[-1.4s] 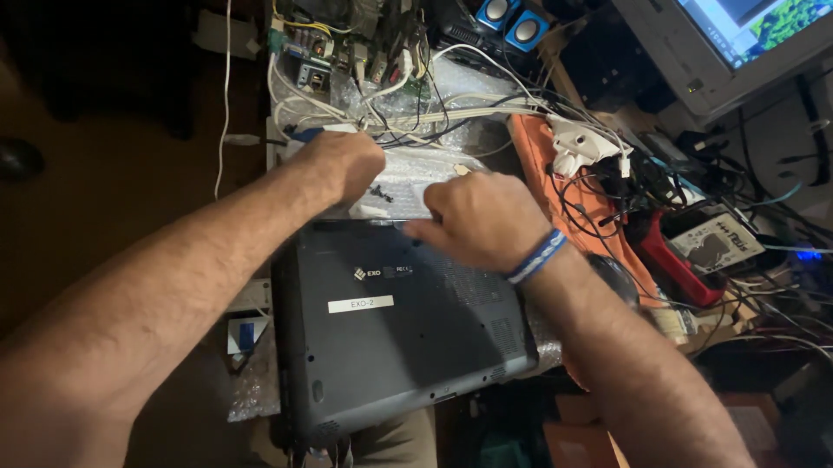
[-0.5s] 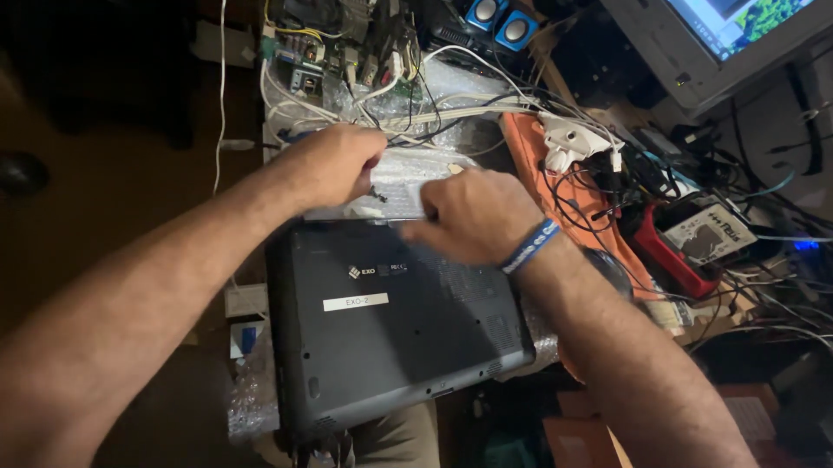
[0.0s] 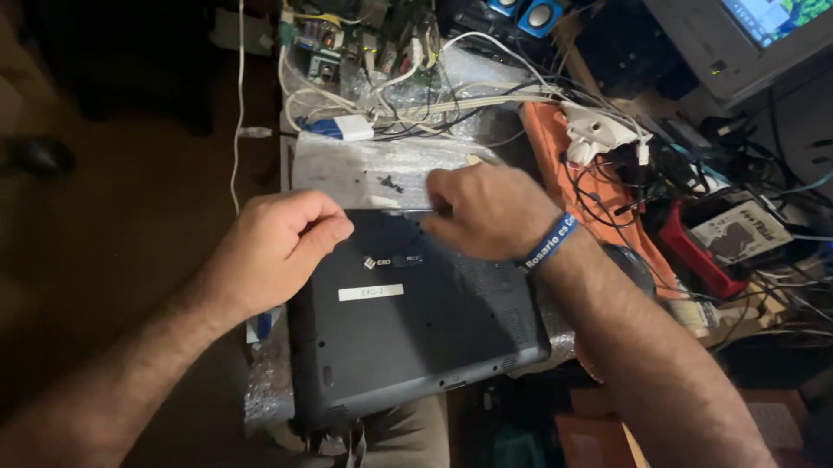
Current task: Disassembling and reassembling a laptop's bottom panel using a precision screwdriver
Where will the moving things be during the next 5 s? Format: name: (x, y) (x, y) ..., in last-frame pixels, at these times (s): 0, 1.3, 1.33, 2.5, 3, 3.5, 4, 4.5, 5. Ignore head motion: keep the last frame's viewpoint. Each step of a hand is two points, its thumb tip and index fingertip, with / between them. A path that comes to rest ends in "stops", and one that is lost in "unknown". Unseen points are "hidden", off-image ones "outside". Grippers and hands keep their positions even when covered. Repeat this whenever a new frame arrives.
green and black precision screwdriver: (440, 212) (438, 215) (438, 214) (466, 364) (481, 360) (496, 243) (471, 228) (437, 209) (439, 213)
tiny black screw: hidden hidden hidden (386, 343) (407, 338) (414, 269) (418, 222) hidden hidden
left hand: (346, 221)/(340, 234) (359, 289)/(353, 302) (359, 289)/(353, 302) (378, 346)/(381, 350) (405, 339)/(403, 340) (346, 268)/(344, 183) (325, 268)/(331, 223) (364, 188)/(366, 177) (380, 175)/(383, 179)
right hand: (413, 220)/(440, 208) (424, 228)/(437, 203) (424, 228)/(439, 203) (479, 381)/(491, 368) (488, 379)/(505, 364) (503, 253)/(513, 240) (472, 235)/(484, 225) (436, 201)/(464, 194) (431, 200)/(468, 195)

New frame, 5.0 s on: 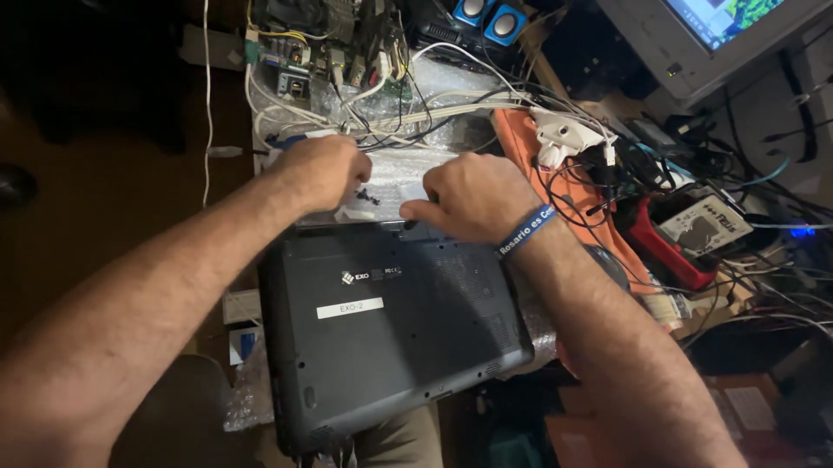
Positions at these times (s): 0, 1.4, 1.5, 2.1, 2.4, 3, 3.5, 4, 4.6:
left hand: (355, 187)/(357, 190) (355, 201)/(344, 189) (357, 196)/(350, 190) (365, 187)/(363, 193) (367, 195)/(349, 204) (289, 292)/(287, 293) (279, 309)/(271, 324) (285, 331)/(279, 331) (296, 336)/(290, 353)
right hand: (405, 208)/(441, 201) (399, 216)/(420, 204) (400, 207)/(438, 205) (397, 214)/(431, 204) (396, 216)/(431, 203) (394, 211)/(430, 204) (405, 219)/(423, 201) (408, 220)/(430, 199) (404, 210)/(429, 198)

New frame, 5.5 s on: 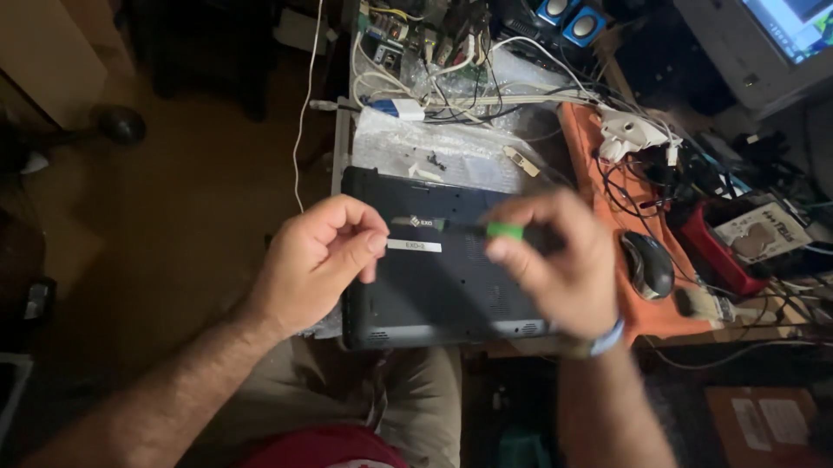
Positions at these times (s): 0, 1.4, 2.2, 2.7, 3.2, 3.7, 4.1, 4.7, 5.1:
green and black precision screwdriver: (482, 229) (487, 222) (413, 163) (384, 136) (386, 131) (374, 140) (379, 135) (370, 150) (377, 142)
tiny black screw: hidden (422, 208) (363, 170) hidden hidden hidden hidden hidden hidden
left hand: (379, 236)/(383, 235) (308, 153)/(325, 136) (351, 185)/(346, 174) (354, 177)/(352, 174) (354, 174)/(351, 180) (355, 177)/(353, 179) (356, 176)/(359, 172) stops
right hand: (481, 243)/(504, 218) (493, 231)/(509, 228) (418, 171)/(425, 152) (384, 146)/(381, 125) (366, 143)/(395, 134) (361, 147)/(377, 138) (359, 143)/(383, 131) (364, 134)/(401, 133) (363, 145)/(386, 136)

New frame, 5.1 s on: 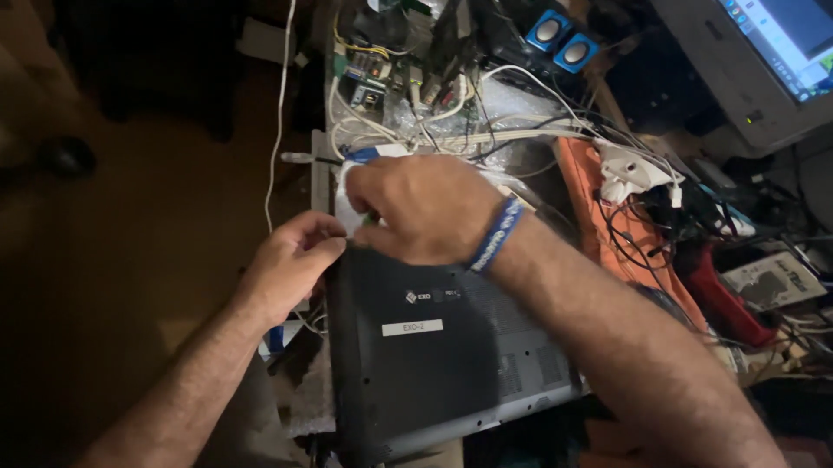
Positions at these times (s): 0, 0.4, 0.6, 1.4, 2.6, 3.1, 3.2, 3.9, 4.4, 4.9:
green and black precision screwdriver: (368, 222) (369, 226) (370, 228) (371, 235) (591, 443) (592, 437) (591, 433) (584, 433) (586, 406) (581, 399)
left hand: (341, 242)/(345, 234) (339, 244)/(345, 236) (340, 244)/(345, 234) (335, 242)/(338, 231) (396, 198)/(396, 209) (423, 207)/(425, 209) (423, 215)/(431, 213) (420, 209)/(419, 215) (430, 208)/(441, 211) (471, 309)/(460, 321)
right hand: (353, 229)/(377, 212) (357, 230)/(387, 213) (354, 225)/(394, 206) (367, 228)/(390, 203) (604, 459)/(610, 443) (601, 452)/(607, 434) (600, 447)/(606, 432) (594, 445)/(603, 431) (596, 422)/(606, 412) (592, 416)/(604, 405)

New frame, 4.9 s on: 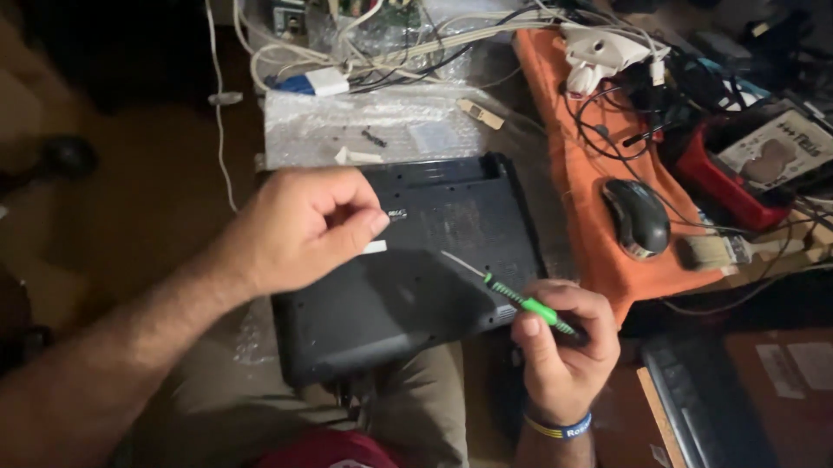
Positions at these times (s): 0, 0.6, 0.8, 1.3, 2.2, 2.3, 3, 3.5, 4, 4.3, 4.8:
green and black precision screwdriver: (518, 299) (468, 296) (460, 300) (463, 281) (361, 291) (358, 290) (310, 299) (307, 296) hidden hidden hidden
tiny black screw: hidden (363, 253) (352, 257) (371, 267) (287, 309) (287, 310) hidden hidden hidden hidden hidden
left hand: (378, 216)/(369, 230) (355, 255)/(352, 264) (340, 252)/(342, 262) (366, 268)/(364, 273) (289, 375)/(284, 312) (291, 375)/(285, 312) (320, 379)/(295, 340) (299, 359)/(297, 339) (300, 360)/(305, 338) (298, 366)/(309, 334) (294, 362)/(309, 323)
right hand: (527, 314)/(545, 303) (476, 318)/(502, 307) (467, 318)/(493, 304) (475, 294)/(490, 282) (367, 300)/(372, 284) (363, 300)/(367, 284) (295, 306)/(344, 272) (280, 320)/(325, 278) (276, 318)/(299, 286) (254, 319)/(328, 285) (255, 321)/(300, 281)

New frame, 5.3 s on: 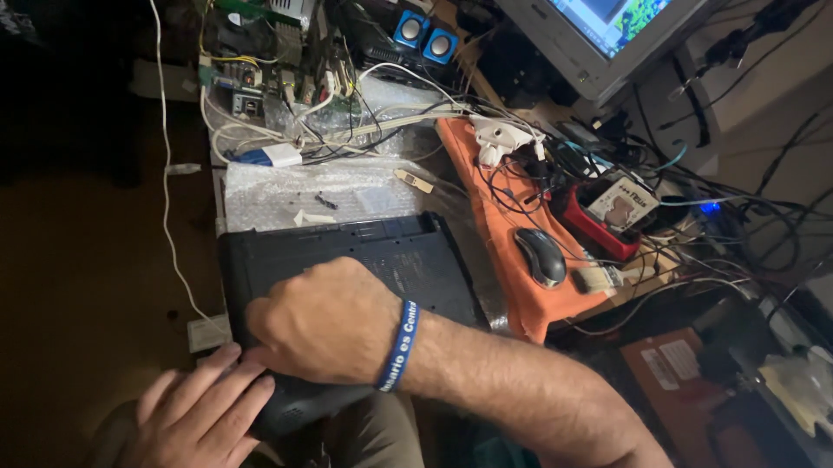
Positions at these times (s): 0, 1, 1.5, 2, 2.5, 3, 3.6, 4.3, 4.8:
green and black precision screwdriver: hidden (493, 415) (483, 416) (474, 417) (499, 409) (500, 410) (511, 370) (443, 373) (443, 367)
left hand: (251, 417)/(268, 380) (243, 383)/(263, 338) (314, 198)/(316, 200) (325, 215)/(322, 213) (315, 200)/(313, 203) (329, 196)/(324, 196) (361, 178)/(345, 180) (374, 343)/(374, 350) (378, 336)/(375, 349)
right hand: (245, 355)/(286, 325) (511, 420)/(514, 412) unknown

